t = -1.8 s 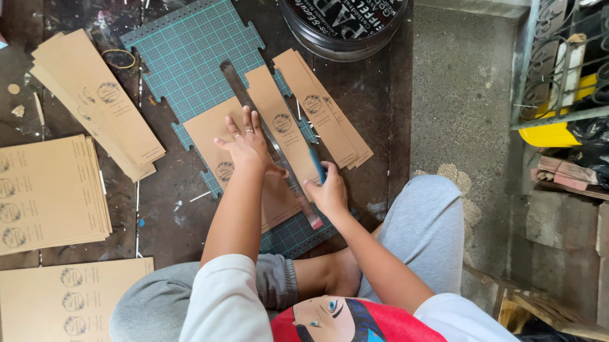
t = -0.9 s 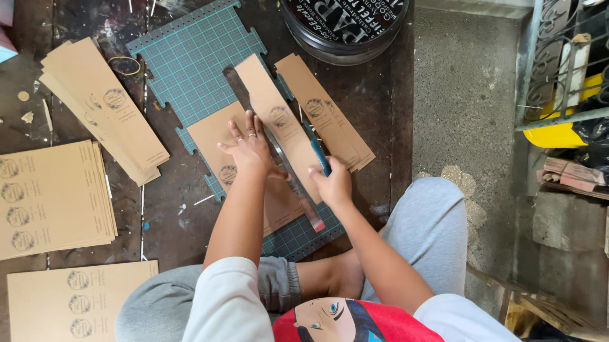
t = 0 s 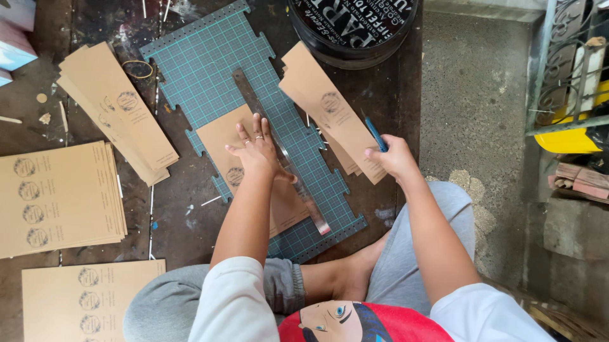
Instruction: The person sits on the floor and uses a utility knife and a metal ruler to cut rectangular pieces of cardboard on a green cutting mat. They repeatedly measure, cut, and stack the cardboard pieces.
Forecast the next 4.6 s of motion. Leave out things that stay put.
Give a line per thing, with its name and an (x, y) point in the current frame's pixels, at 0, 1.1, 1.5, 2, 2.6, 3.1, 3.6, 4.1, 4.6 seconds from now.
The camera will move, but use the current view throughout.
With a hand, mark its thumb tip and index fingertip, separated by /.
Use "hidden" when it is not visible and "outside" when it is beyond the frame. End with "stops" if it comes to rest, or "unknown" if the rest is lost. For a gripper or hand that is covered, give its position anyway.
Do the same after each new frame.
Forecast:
blue utility knife: (376, 135) (306, 198) (303, 198) (314, 191) (285, 212) (293, 213) (304, 202) stops
metal ruler: (282, 151) (277, 148) (277, 148) (281, 140) (257, 155) (256, 154) (258, 160) stops
left hand: (292, 185)/(263, 122) (290, 181)/(259, 119) (260, 198)/(235, 136) (261, 197)/(237, 137) (260, 200)/(242, 131) (259, 199)/(249, 139) (261, 201)/(248, 140) (269, 188)/(245, 136) (274, 189)/(241, 133)
right hand: (361, 154)/(366, 147) (302, 218)/(308, 196) (302, 217)/(307, 194) (312, 211)/(320, 190) (288, 225)/(290, 199) (289, 226)/(295, 207) (297, 222)/(308, 206) stops

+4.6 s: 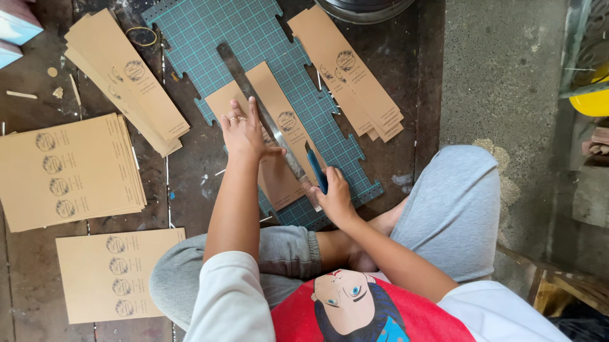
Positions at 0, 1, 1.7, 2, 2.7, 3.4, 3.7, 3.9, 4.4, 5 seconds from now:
blue utility knife: (316, 169) (314, 170) (313, 171) (312, 170) (313, 170) (312, 170) (312, 169) (312, 169) (323, 167) (260, 85)
left hand: (285, 156)/(249, 98) (287, 156)/(251, 98) (285, 156)/(249, 98) (285, 156)/(249, 98) (287, 155)/(249, 98) (292, 159)/(250, 99) (291, 159)/(250, 98) (292, 159)/(250, 98) (294, 158)/(251, 97) (266, 140)/(254, 99)
right hand: (313, 189)/(322, 174) (312, 191)/(321, 176) (311, 191)/(320, 176) (311, 191)/(320, 175) (311, 191)/(321, 174) (312, 191)/(322, 176) (312, 192)/(321, 176) (312, 192)/(320, 176) (317, 181)/(323, 170) (264, 100)/(274, 98)

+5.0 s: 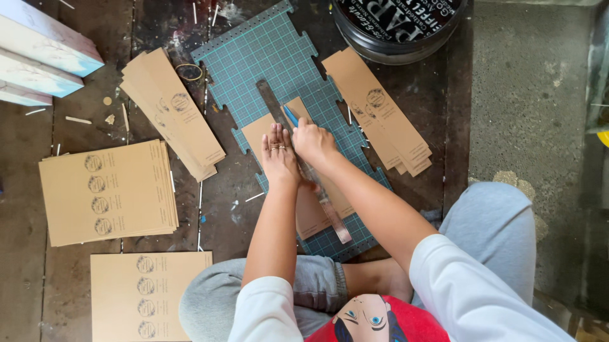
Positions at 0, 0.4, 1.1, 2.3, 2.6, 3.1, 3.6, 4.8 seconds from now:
blue utility knife: (291, 117) (287, 116) (281, 114) (280, 111) (280, 113) (281, 116) (289, 110) (283, 114)
metal ruler: (304, 161) (299, 160) (294, 154) (292, 152) stops
printed cardboard sheets: (299, 167) (295, 165) (291, 161) (289, 160) (290, 161) (289, 159) (289, 160) (291, 155)
left hand: (296, 170)/(286, 131) (294, 176)/(280, 129) (290, 167)/(277, 125) (304, 187)/(277, 127) (308, 188)/(277, 129) (295, 178)/(277, 125) (291, 165)/(276, 124) (292, 141)/(276, 110)
right hand: (294, 131)/(303, 129) (290, 130)/(299, 127) (291, 126)/(293, 125) (292, 122)/(291, 123) (293, 125)/(291, 125) (288, 130)/(294, 126) (285, 139)/(298, 121) (286, 138)/(296, 120)

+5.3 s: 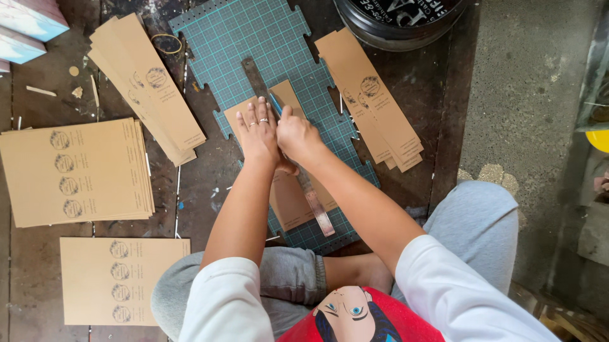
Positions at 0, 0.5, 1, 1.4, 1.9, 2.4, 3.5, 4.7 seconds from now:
blue utility knife: (276, 105) (274, 102) (275, 105) (282, 121) (299, 150) (317, 185) (342, 228) (345, 147)
left hand: (286, 129)/(272, 103) (280, 147)/(273, 103) (275, 143)/(271, 103) (288, 133)/(271, 105) (290, 161)/(271, 105) (299, 176)/(273, 107) (301, 175)/(273, 106) (285, 145)/(269, 105)
right hand: (281, 124)/(290, 112) (285, 121)/(285, 117) (289, 122)/(286, 120) (297, 140)/(295, 136) (312, 173)/(312, 160) (328, 209)/(332, 193) (346, 252)/(357, 240) (314, 175)/(345, 157)

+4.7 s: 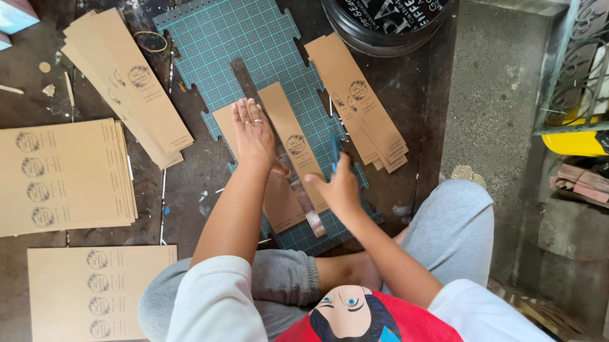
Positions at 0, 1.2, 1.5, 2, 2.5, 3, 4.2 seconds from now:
blue utility knife: (335, 147) (341, 137) (372, 107) (281, 110) (267, 106) (266, 105) (270, 121)
printed cardboard strip: (296, 148) (325, 127) (354, 99) stops
left hand: (275, 145)/(260, 105) (281, 177)/(259, 109) (288, 179)/(260, 110) (273, 142)/(261, 108) (280, 131)/(259, 108) (275, 131)/(260, 108) (278, 139)/(260, 110)
right hand: (305, 175)/(334, 158) (331, 158)/(342, 144) (369, 126)/(377, 112) (292, 134)/(287, 107) (275, 129)/(270, 104) (274, 127)/(269, 103) (279, 141)/(273, 119)

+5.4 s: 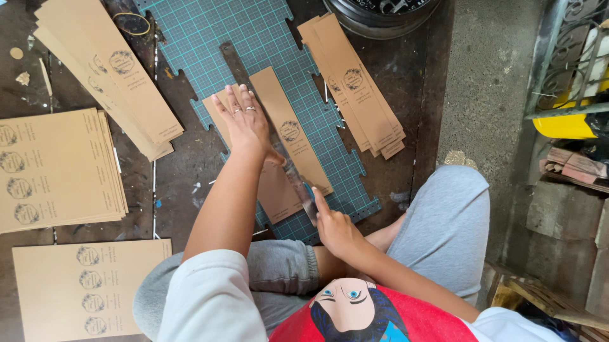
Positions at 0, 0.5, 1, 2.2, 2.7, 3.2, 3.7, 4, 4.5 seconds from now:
blue utility knife: (310, 193) (322, 213) (328, 222) (320, 160) (388, 104) (271, 95) (254, 91) (251, 89) (258, 103)
printed cardboard strip: hidden (292, 135) (292, 135) (286, 135) (335, 98) stops
left hand: (282, 167)/(251, 96) (282, 167)/(251, 96) (280, 168)/(252, 96) (279, 167)/(250, 97) (280, 169)/(250, 98) (271, 143)/(251, 96) (263, 138)/(249, 95) (261, 128)/(249, 94) (262, 122)/(248, 96)
right hand: (321, 215)/(315, 189) (332, 235)/(325, 209) (338, 244)/(331, 218) (310, 178)/(317, 160) (377, 119)/(386, 107) (281, 116)/(278, 95) (267, 115)/(257, 89) (264, 113)/(255, 88) (270, 128)/(262, 103)

